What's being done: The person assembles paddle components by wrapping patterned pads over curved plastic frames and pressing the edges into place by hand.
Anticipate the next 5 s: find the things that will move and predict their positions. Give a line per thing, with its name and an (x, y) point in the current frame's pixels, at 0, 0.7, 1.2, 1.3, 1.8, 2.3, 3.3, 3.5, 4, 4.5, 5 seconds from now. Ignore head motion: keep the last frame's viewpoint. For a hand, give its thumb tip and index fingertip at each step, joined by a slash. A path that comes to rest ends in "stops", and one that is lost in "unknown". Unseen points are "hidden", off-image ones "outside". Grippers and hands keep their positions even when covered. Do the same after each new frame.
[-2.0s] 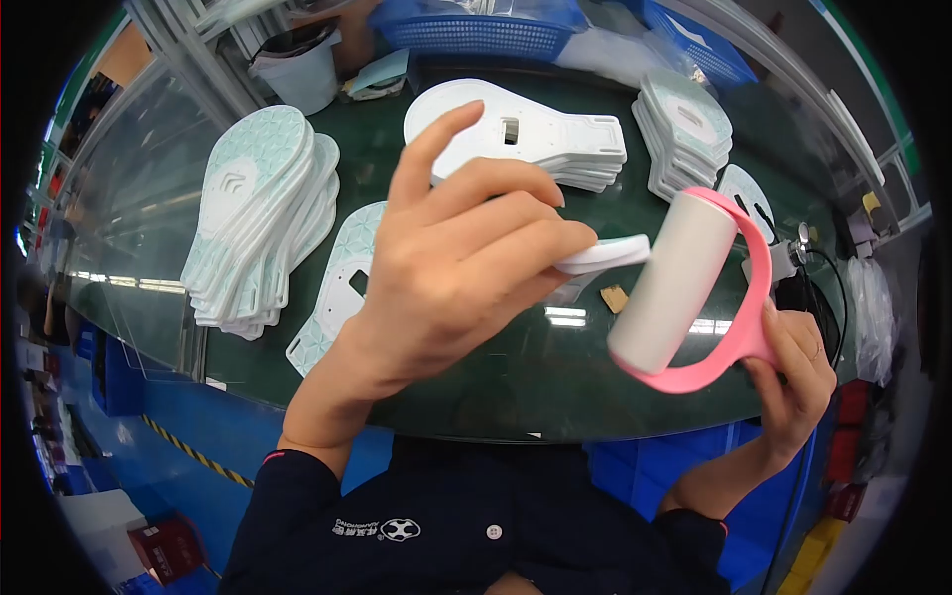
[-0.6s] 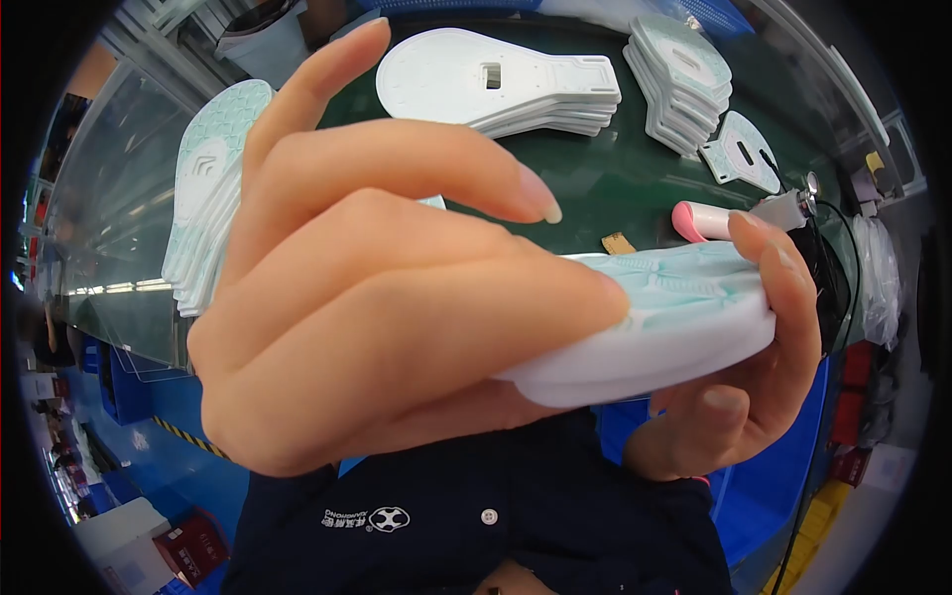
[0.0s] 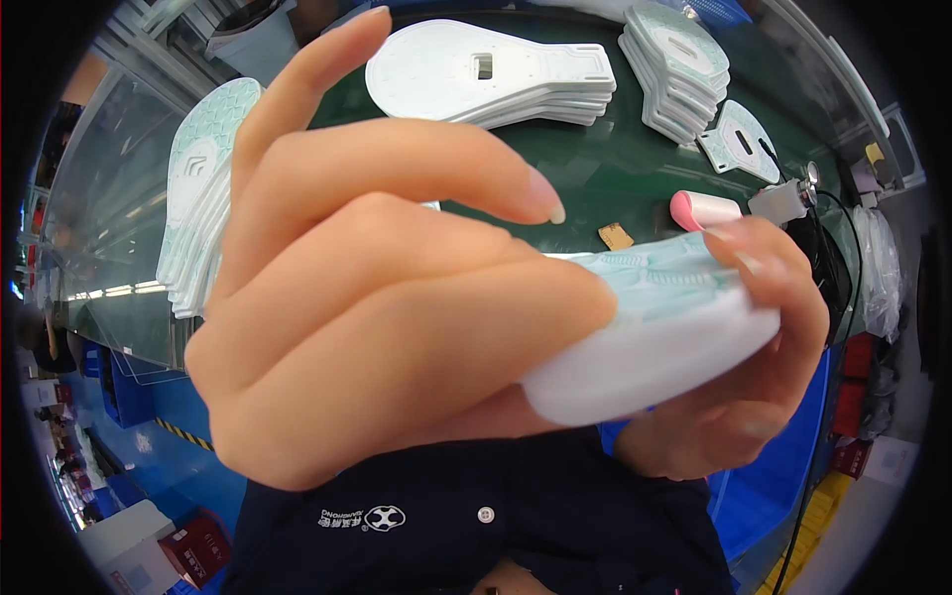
mint-patterned white paddle pad: (654, 324) (634, 252) (643, 177) (640, 185) (596, 327) (572, 355) (568, 272) (540, 271) (556, 235) (556, 297) (542, 302)
left hand: (544, 432)/(543, 288) (560, 292)/(572, 217) (590, 370)/(513, 42) (587, 365)/(529, 69) (528, 363)/(540, 286) (503, 399)/(517, 305) (486, 301)/(500, 191) (488, 297)/(497, 240) (434, 313)/(407, 276) (445, 308)/(448, 271) (444, 288)/(445, 259)
right hand: (771, 456)/(719, 222) (666, 275)/(756, 194) (752, 299)/(773, 236) (755, 311)/(772, 243) (584, 299)/(585, 259) unknown

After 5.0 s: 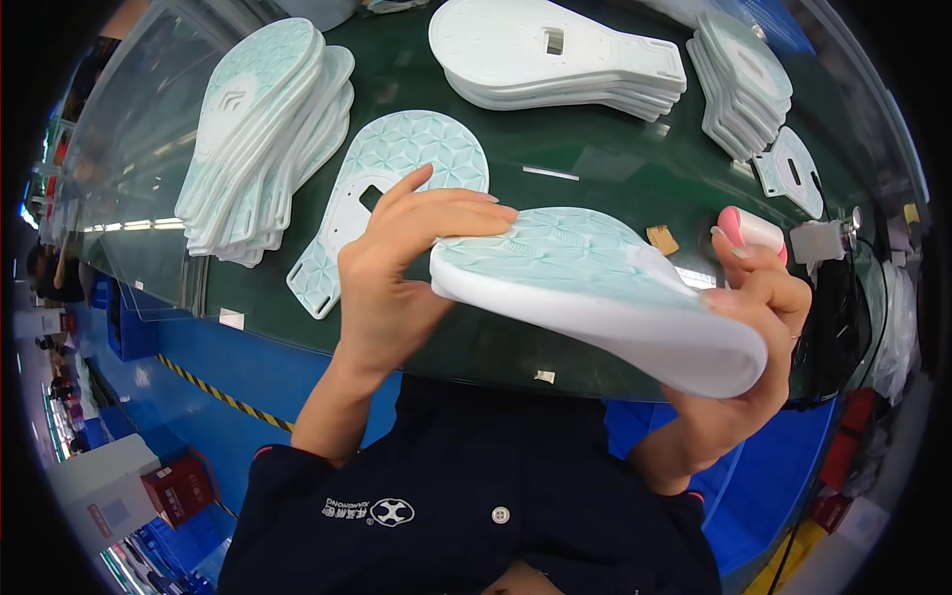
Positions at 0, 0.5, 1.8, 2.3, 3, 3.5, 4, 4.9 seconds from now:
mint-patterned white paddle pad: (602, 295) (653, 320) (593, 344) (593, 353) (577, 306) (535, 227) (599, 243) (550, 27)
left hand: (493, 261)/(502, 230) (474, 324)/(525, 272) (563, 353)/(537, 318) (542, 351)/(529, 330) (527, 321)/(527, 283) (490, 234)/(474, 190) (465, 275)/(468, 189) (434, 6)/(435, 2)
right hand: (636, 351)/(702, 290) (630, 298)/(629, 236) (605, 383)/(642, 309) (616, 387)/(647, 327) (659, 286)/(631, 238) (645, 230)/(668, 180) (796, 286)/(690, 256) (672, 91)/(663, 68)

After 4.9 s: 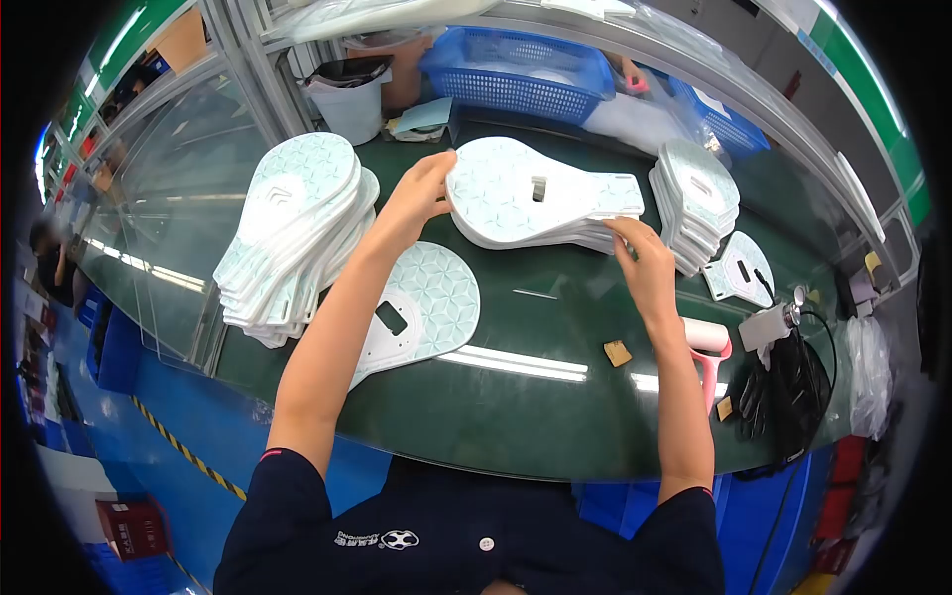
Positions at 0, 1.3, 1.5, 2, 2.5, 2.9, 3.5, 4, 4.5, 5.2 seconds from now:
mint-patterned white paddle pad: (283, 193) (285, 201) (299, 197) (575, 320) (553, 349) (548, 359) (552, 353) (548, 354) (547, 351) (535, 358)
left hand: (454, 162)/(453, 152) (325, 216)/(312, 192) (283, 207)/(276, 192) (496, 369)/(489, 302) (468, 413)/(457, 335) (433, 406)/(441, 357) (429, 398)/(451, 362) (410, 392)/(434, 359) (410, 389)/(434, 358) (406, 326)/(442, 302)
right hand: (624, 233)/(617, 216) (577, 322)/(567, 297) (535, 362)/(528, 316) (650, 361)/(621, 309) (714, 367)/(663, 323) (703, 381)/(681, 331) (700, 374)/(673, 327) (702, 377)/(669, 331) (702, 377)/(670, 327) (678, 339)/(615, 305)

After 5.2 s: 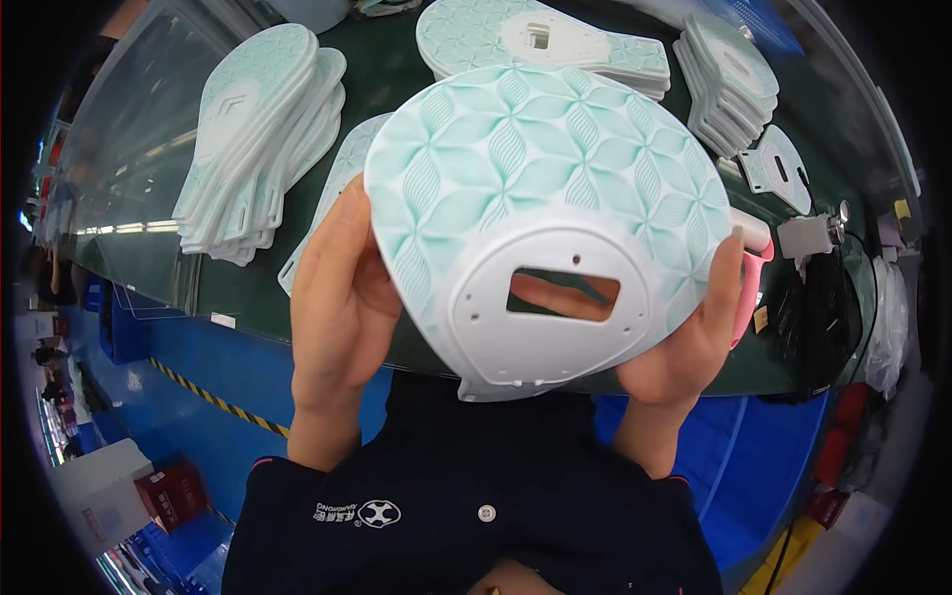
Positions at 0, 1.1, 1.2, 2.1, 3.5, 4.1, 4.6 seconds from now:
mint-patterned white paddle pad: (547, 238) (626, 158) (613, 143) (506, 255) (626, 199) (634, 203) (604, 245)
left hand: (349, 203)/(406, 166) (551, 359)/(450, 156) (563, 365)/(474, 134) (313, 232)/(419, 190) (543, 443)/(566, 306) (533, 318)/(557, 300) (508, 375)/(542, 329)
right hand: (755, 226)/(657, 169) (702, 175)/(649, 106) (591, 257)/(593, 145) (675, 274)/(590, 225) (793, 137)/(687, 60) (801, 144)/(717, 79) (657, 249)/(609, 158)

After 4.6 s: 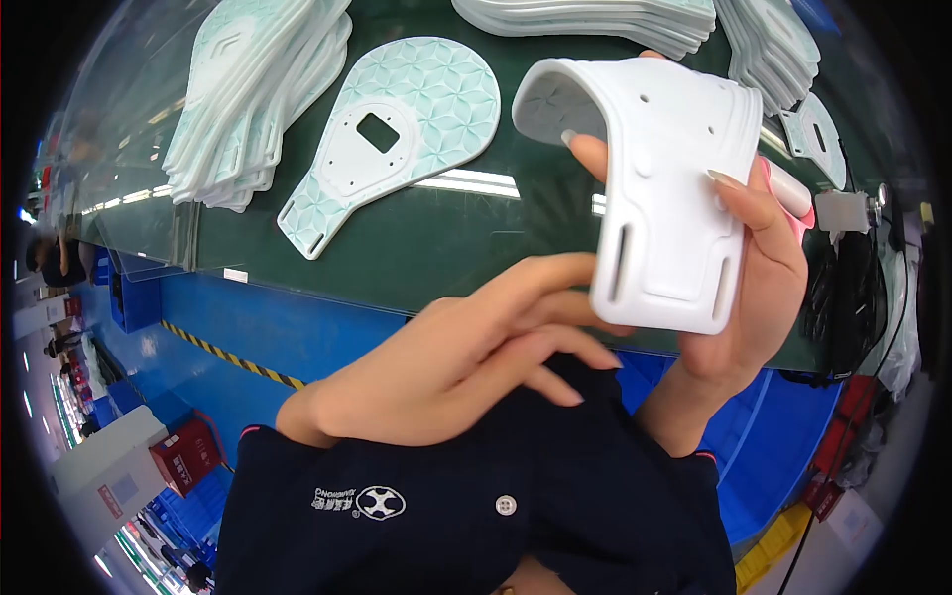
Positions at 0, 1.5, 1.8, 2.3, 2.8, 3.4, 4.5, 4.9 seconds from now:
mint-patterned white paddle pad: (669, 171) (705, 172) (697, 176) (670, 181) (666, 195) (664, 211) (648, 206) (654, 209)
left hand: (545, 328)/(587, 271) (580, 305)/(592, 258) (586, 326)/(588, 269) (616, 276)/(616, 226) (601, 296)/(602, 224) (586, 345)/(607, 257) (571, 314)/(602, 254) (588, 324)/(619, 243)
right hand: (738, 181)/(672, 73) (780, 218)/(749, 78) (796, 235)/(754, 72) (700, 272)/(771, 153) (636, 277)/(791, 145) (647, 331)/(775, 135) (602, 309)/(774, 120) (623, 327)/(783, 126)

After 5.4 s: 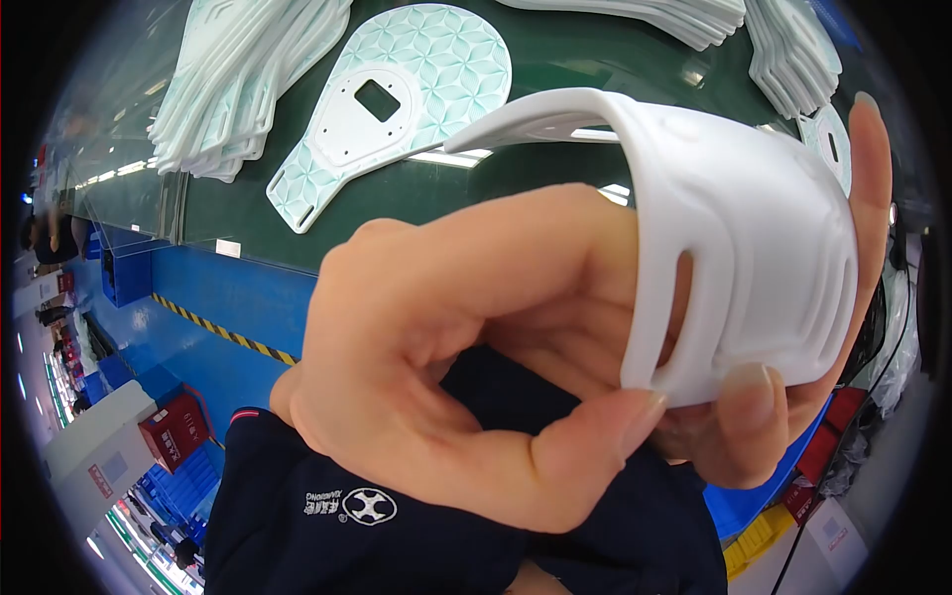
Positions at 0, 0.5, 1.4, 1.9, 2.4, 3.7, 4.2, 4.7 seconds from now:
mint-patterned white paddle pad: (729, 231) (718, 204) (551, 74) (541, 73) (532, 72) (555, 89) (547, 90) (552, 105)
left hand: (592, 449)/(570, 211) (583, 422)/(579, 213) (544, 196)/(548, 202) unknown

